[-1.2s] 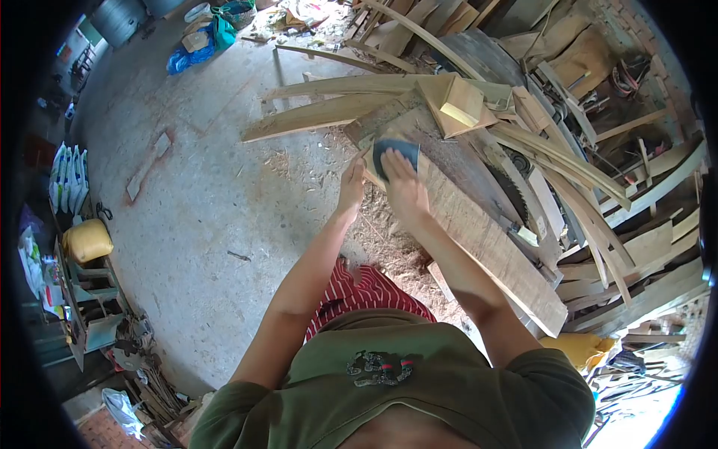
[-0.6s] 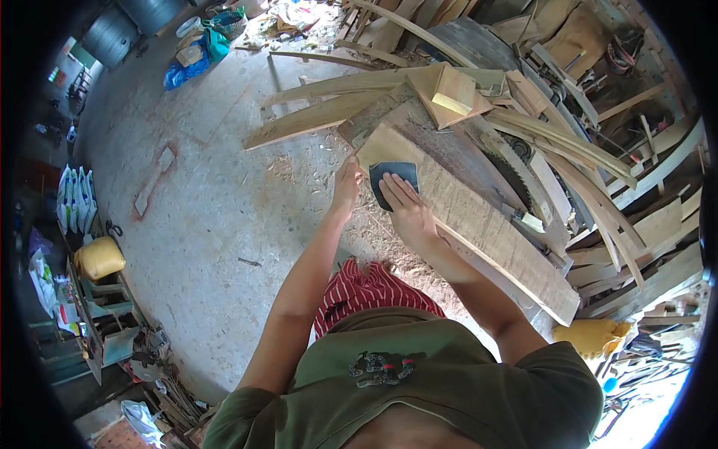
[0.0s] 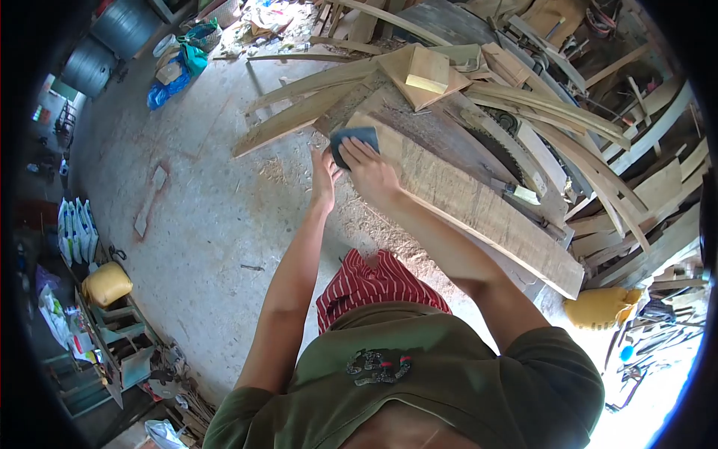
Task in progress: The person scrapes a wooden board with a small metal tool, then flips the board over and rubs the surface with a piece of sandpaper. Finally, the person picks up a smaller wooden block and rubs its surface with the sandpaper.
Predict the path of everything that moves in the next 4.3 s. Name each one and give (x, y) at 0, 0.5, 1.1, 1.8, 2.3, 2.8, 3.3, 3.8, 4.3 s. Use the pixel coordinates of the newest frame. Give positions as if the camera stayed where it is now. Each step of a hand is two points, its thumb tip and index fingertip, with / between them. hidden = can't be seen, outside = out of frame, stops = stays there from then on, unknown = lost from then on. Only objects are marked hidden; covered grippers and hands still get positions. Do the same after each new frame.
dark sandpaper sheet: (353, 145) (410, 168) (399, 126) (376, 121) (416, 135) (420, 136) (433, 148) (486, 177) (508, 213)
left hand: (311, 146)/(334, 142) (350, 128)/(344, 121) (349, 126)/(348, 119) (348, 123)/(351, 120) (356, 122)/(349, 110) (374, 118)/(375, 103) stops
right hand: (352, 168)/(344, 145) (403, 187)/(397, 161) (394, 152)/(389, 129) (374, 147)/(369, 124) (409, 166)/(407, 139) (410, 161)/(410, 135) (422, 170)/(425, 144) (466, 195)/(471, 173) (492, 232)/(496, 207)

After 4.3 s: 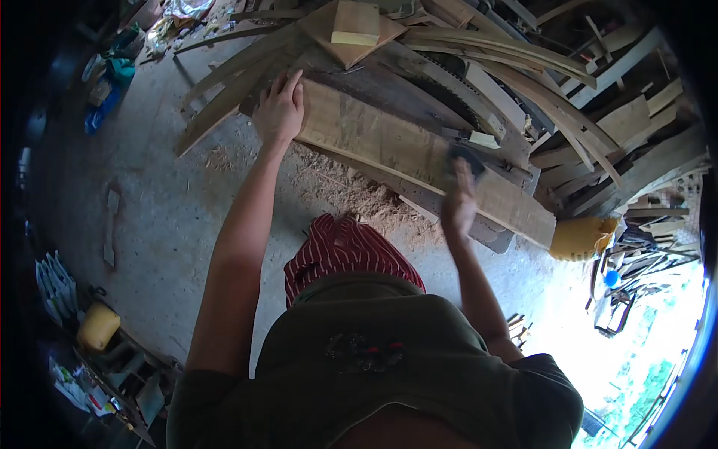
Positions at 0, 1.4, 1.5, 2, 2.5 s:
dark sandpaper sheet: (466, 163) (463, 174) (481, 187) (462, 182) (338, 135)
right hand: (451, 185)/(451, 159) (453, 190)/(448, 166) (467, 201)/(466, 179) (458, 203)/(450, 180) (353, 164)/(333, 138)

